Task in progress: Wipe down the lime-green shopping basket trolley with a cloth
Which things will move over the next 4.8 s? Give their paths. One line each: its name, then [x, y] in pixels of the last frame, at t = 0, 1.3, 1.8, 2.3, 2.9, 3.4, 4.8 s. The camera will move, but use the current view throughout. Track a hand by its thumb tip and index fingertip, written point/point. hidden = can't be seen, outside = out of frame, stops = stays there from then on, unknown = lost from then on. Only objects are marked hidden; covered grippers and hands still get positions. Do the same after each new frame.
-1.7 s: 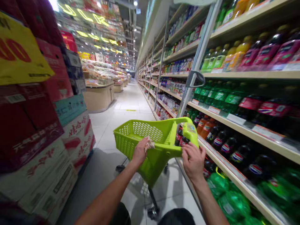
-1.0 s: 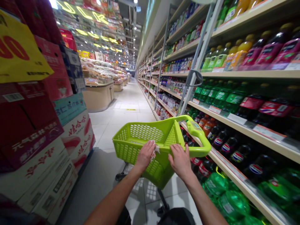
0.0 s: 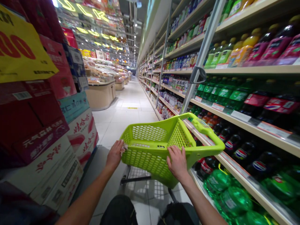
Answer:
crumpled whitish cloth: [123, 148] [162, 150] [168, 147] [171, 147] [178, 147] [174, 151] [126, 144]
left hand: [124, 149]/[127, 142] [159, 152]/[162, 144] [167, 148]/[170, 141] [169, 149]/[172, 141] [176, 150]/[179, 142] [172, 149]/[176, 142] [131, 150]/[135, 142]
right hand: [168, 156]/[166, 148] [190, 150]/[188, 142] [194, 152]/[191, 142] [194, 152]/[190, 142] [204, 150]/[200, 139] [201, 149]/[197, 140] [172, 150]/[168, 144]

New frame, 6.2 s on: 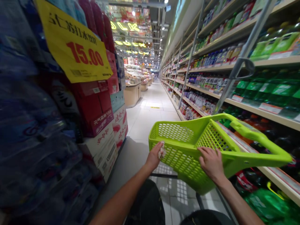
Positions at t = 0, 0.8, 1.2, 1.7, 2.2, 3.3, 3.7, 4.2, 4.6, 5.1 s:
lime-green shopping basket trolley: [195, 150] [198, 159] [198, 159] [196, 158] [196, 157] [193, 155] stops
crumpled whitish cloth: [162, 151] [171, 164] [163, 170] [148, 147] [161, 154] [176, 168] [181, 168] [191, 176] [196, 176] [203, 183]
left hand: [161, 152]/[163, 144] [171, 164]/[167, 152] [155, 165]/[166, 164] [141, 158]/[140, 155] [152, 162]/[152, 159] [167, 171]/[167, 160] [173, 173]/[174, 162] unknown
right hand: [201, 155]/[197, 149] [173, 168]/[173, 160] [157, 176]/[158, 165] [148, 158]/[146, 154] [161, 164]/[158, 159] [175, 176]/[172, 171] [182, 177]/[178, 172] [191, 183]/[187, 177] [198, 185]/[193, 179] [207, 193]/[201, 187]

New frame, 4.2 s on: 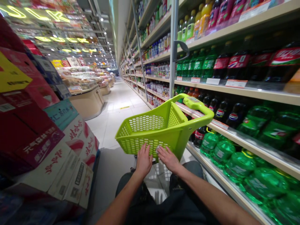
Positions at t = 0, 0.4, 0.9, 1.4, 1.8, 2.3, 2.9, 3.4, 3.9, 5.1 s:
crumpled whitish cloth: [159, 150] [162, 148] [167, 150] [174, 148] [180, 143] [183, 139] [178, 136] [165, 132] [150, 133] [122, 138]
right hand: [160, 155]/[156, 153] [164, 154]/[161, 151] [171, 155]/[167, 153] [180, 152]/[174, 149] [187, 148]/[180, 145] [190, 146]/[182, 142] [183, 143]/[177, 139] [169, 142]/[163, 139] [153, 144]/[148, 142] [125, 150]/[121, 148]

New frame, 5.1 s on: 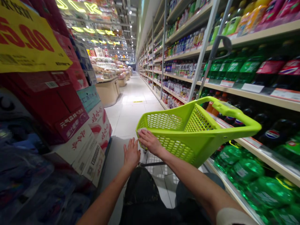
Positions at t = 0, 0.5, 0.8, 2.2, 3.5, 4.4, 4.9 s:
lime-green shopping basket trolley: [183, 134] [182, 135] [181, 135] [178, 132] [179, 133] [173, 139] [171, 138]
crumpled whitish cloth: [141, 132] [146, 135] [153, 141] [179, 138] [250, 126] [211, 129] [206, 126]
left hand: [138, 150]/[137, 141] [141, 152]/[142, 143] [146, 152]/[147, 143] [170, 154]/[173, 144] [165, 138]/[165, 129] [166, 147]/[167, 136] [170, 151]/[171, 138]
right hand: [143, 144]/[139, 141] [147, 145]/[145, 143] [153, 151]/[151, 149] [183, 150]/[177, 146] [250, 136]/[244, 125] [215, 132]/[208, 126] [210, 133]/[202, 125]

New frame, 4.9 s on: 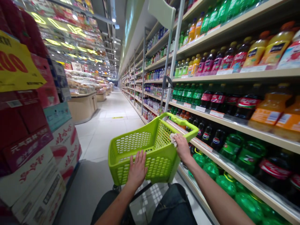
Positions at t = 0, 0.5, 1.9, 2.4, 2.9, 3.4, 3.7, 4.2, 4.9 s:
lime-green shopping basket trolley: [146, 152] [148, 152] [151, 149] [151, 149] [147, 147] [145, 145] [144, 143] stops
crumpled whitish cloth: [173, 139] [164, 145] [151, 149] [158, 147] [157, 143] [153, 144] [143, 153] [144, 158] [152, 157]
left hand: [145, 165]/[146, 152] [145, 165]/[146, 152] [139, 165]/[139, 152] [129, 165]/[129, 153] [129, 165]/[127, 155] [132, 165]/[132, 155] [137, 165]/[138, 157] [136, 163]/[136, 155] [131, 166]/[134, 155]
right hand: [176, 144]/[170, 138] [168, 149]/[161, 143] [155, 154]/[150, 150] [160, 152]/[155, 147] [161, 146]/[156, 141] [155, 150]/[149, 144] [144, 160]/[138, 156] [150, 165]/[142, 158] [155, 162]/[149, 155]

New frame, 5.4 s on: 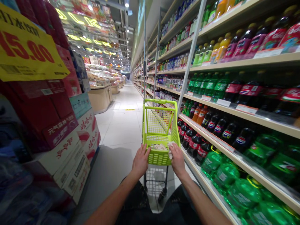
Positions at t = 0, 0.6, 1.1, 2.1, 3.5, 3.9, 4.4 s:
crumpled whitish cloth: [171, 149] [160, 150] [154, 144] [149, 152] hidden [159, 152] [171, 152]
left hand: [145, 159]/[150, 149] [147, 162]/[151, 150] [156, 146]/[156, 139] [150, 152]/[153, 147] unknown
right hand: [172, 154]/[166, 147] [163, 157]/[157, 150] [167, 146]/[164, 140] [175, 150]/[174, 142] [173, 152]/[169, 148] [175, 150]/[172, 148] [178, 150]/[174, 151]

